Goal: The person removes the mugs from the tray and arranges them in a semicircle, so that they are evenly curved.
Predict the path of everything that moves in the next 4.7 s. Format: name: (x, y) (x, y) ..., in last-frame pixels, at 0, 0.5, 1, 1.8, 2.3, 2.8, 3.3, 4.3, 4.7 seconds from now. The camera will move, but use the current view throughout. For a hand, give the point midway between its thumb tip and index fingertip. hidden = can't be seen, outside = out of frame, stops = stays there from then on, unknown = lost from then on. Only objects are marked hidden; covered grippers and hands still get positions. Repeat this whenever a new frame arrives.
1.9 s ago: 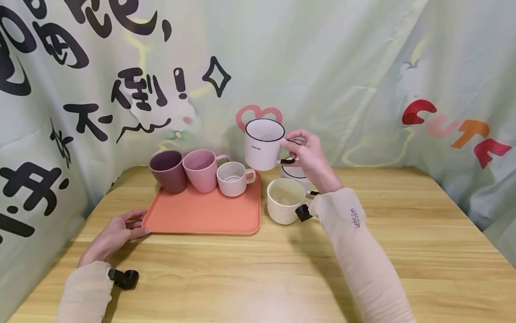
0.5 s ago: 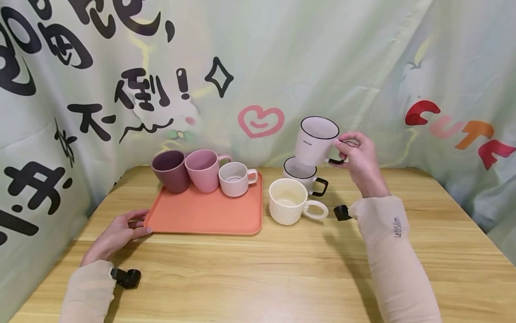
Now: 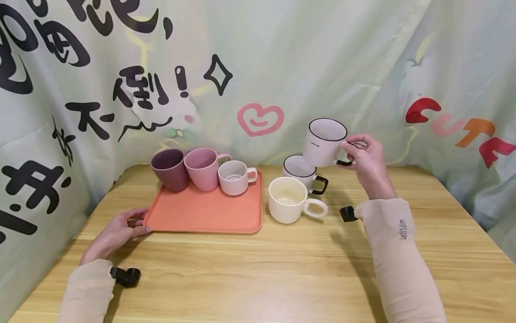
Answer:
white mug with black rim and handle: (324, 143) (332, 145) (338, 152) (332, 163) (328, 171) stops
right hand: (350, 143) (358, 145) (363, 153) (354, 164) (346, 172) (345, 174) (341, 173) (347, 139) (332, 133)

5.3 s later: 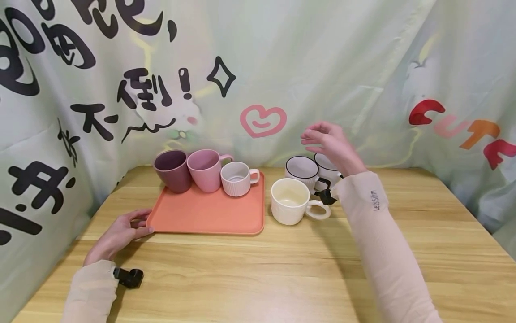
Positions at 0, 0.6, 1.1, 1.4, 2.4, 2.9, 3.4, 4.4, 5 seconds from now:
small ribbed white cup: (236, 179) (236, 179) (236, 179) (236, 179) (236, 179) (236, 179) (236, 179) (238, 162) (245, 156)
right hand: (310, 131) (286, 133) (270, 139) (264, 144) (251, 160) (252, 171) (252, 176) (256, 157) (265, 151)

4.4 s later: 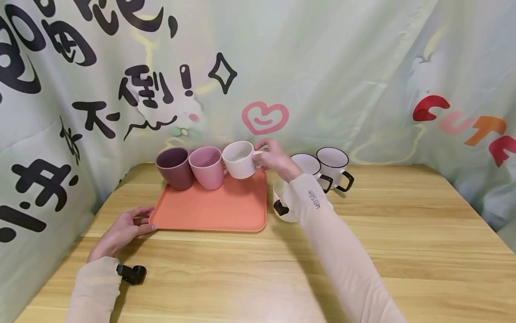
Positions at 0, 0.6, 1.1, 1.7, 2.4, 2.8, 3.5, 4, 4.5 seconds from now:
small ribbed white cup: (239, 160) (247, 154) (256, 148) (274, 142) (298, 139) (307, 138) (331, 138) (344, 140) (359, 142)
right hand: (257, 155) (267, 148) (276, 144) (295, 140) (319, 138) (329, 138) (352, 139) (367, 141) (380, 143)

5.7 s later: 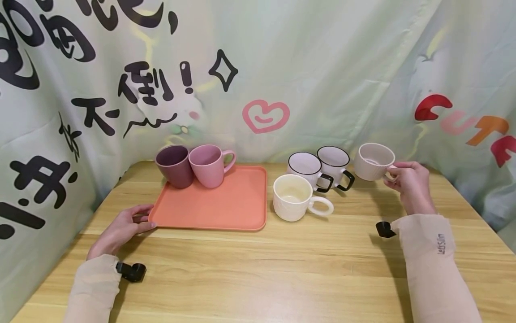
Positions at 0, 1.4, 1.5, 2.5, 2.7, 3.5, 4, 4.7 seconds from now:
small ribbed white cup: (373, 162) (362, 176) stops
right hand: (394, 165) (379, 182) (379, 182) (379, 181) (384, 179) (384, 144) (360, 135) (324, 127)

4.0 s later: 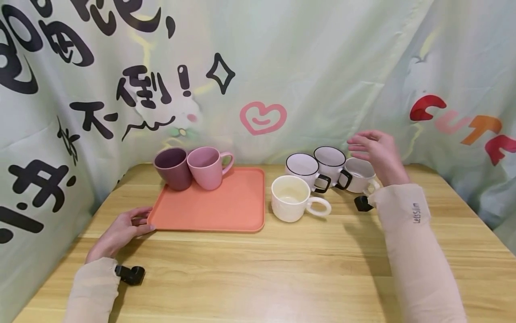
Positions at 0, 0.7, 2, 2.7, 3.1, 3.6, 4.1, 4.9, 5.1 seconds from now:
right hand: (357, 136) (321, 128) (270, 132) (252, 140) (242, 145) (235, 149) (232, 152) (226, 164) (227, 165)

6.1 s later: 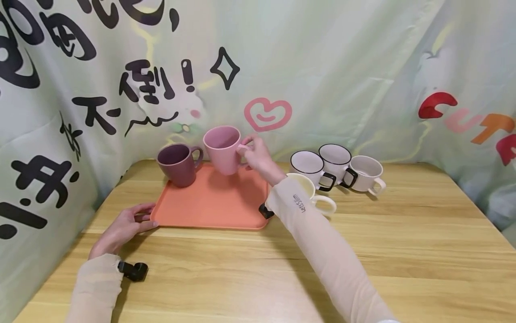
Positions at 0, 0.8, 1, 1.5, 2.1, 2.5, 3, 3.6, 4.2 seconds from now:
pink mug: (223, 150) (244, 141) (249, 141) (264, 140) (281, 140) (294, 140) (314, 139) (342, 142) (366, 144)
right hand: (243, 146) (266, 139) (270, 139) (286, 138) (305, 139) (319, 139) (342, 139) (372, 143) (400, 146)

